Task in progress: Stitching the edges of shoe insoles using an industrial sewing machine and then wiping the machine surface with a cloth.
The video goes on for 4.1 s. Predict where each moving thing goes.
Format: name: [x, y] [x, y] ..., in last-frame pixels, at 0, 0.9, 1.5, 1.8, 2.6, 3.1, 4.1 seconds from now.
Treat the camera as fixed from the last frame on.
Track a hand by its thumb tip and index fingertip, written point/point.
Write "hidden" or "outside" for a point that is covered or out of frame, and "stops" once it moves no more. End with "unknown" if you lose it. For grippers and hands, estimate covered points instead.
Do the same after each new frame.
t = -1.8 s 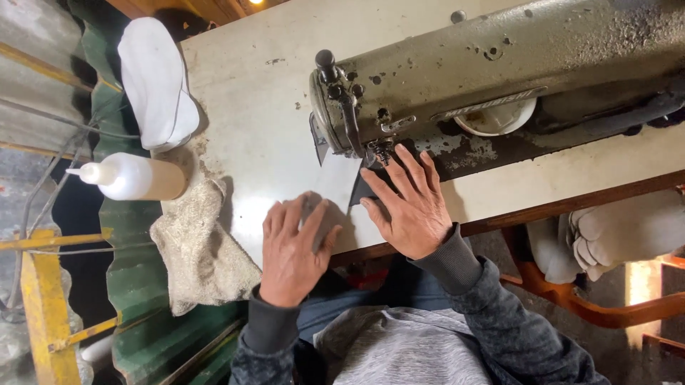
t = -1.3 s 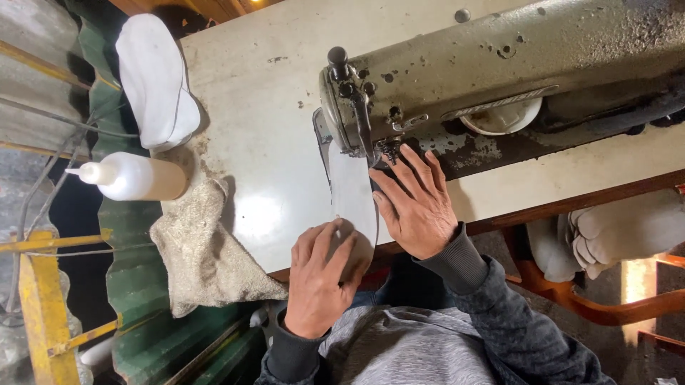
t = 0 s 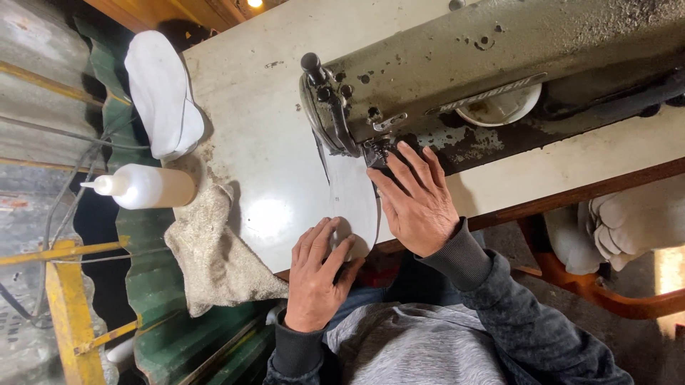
white shoe insole: [351, 195] [350, 182] [347, 178] [346, 175] [346, 169] [342, 168] [336, 164]
left hand: [359, 258]/[352, 239] [359, 244]/[352, 223] [358, 232]/[348, 210] [357, 226]/[346, 203] [352, 218]/[345, 191] [349, 211]/[341, 180] [348, 197]/[338, 170]
right hand: [383, 189]/[370, 171] [381, 191]/[372, 171] [376, 190]/[372, 172] [375, 190]/[371, 172] [378, 188]/[372, 172] [371, 193]/[370, 171] [362, 201]/[369, 171]

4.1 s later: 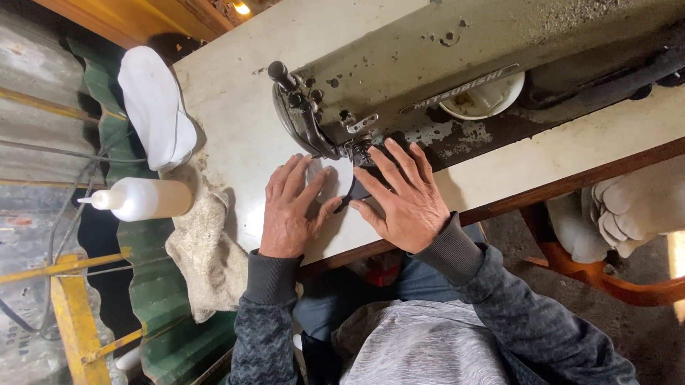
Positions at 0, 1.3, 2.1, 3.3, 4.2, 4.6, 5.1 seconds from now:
white shoe insole: [326, 167] [317, 159] [305, 151] [287, 151] [291, 182] [299, 188] [317, 191]
left hand: [340, 199]/[329, 172] [337, 180]/[324, 161] [340, 177]/[322, 156] [332, 180]/[313, 159] [323, 186]/[311, 165] [318, 193]/[304, 173] [329, 222]/[315, 201]

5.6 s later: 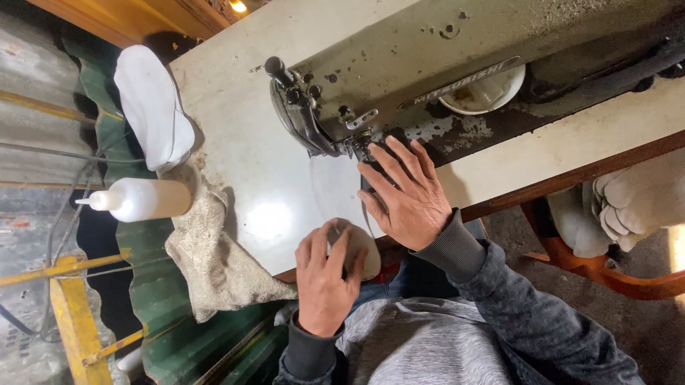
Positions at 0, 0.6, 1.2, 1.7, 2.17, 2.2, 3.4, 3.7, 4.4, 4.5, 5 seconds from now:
white shoe insole: [342, 210] [348, 206] [344, 198] [343, 190] [343, 183] [343, 183] [345, 175] stops
left hand: [362, 252]/[350, 229] [388, 272]/[364, 230] [383, 262]/[359, 222] [367, 244]/[355, 212] [363, 219]/[345, 185] [363, 219]/[345, 185] [364, 209]/[339, 177] [363, 208]/[335, 176] [370, 210]/[336, 175] [369, 209]/[335, 173] [354, 199]/[329, 166]

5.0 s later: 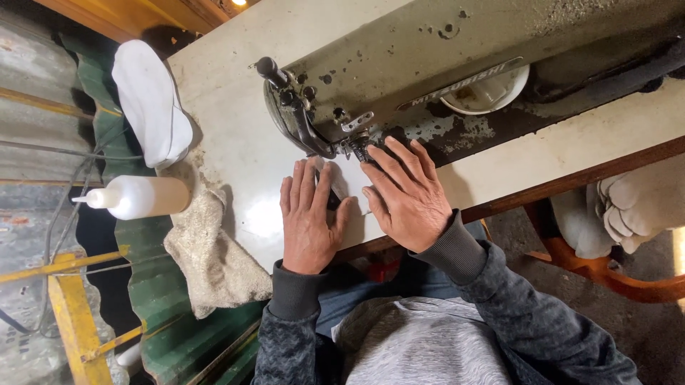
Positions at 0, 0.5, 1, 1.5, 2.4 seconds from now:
left hand: [353, 200]/[329, 167] [369, 213]/[343, 178] [361, 206]/[345, 179] [353, 201]/[332, 166] [344, 186]/[330, 160]
right hand: [363, 188]/[363, 167] [370, 184]/[364, 167] [368, 185]/[365, 167] [371, 186]/[365, 170] [374, 201]/[372, 165]

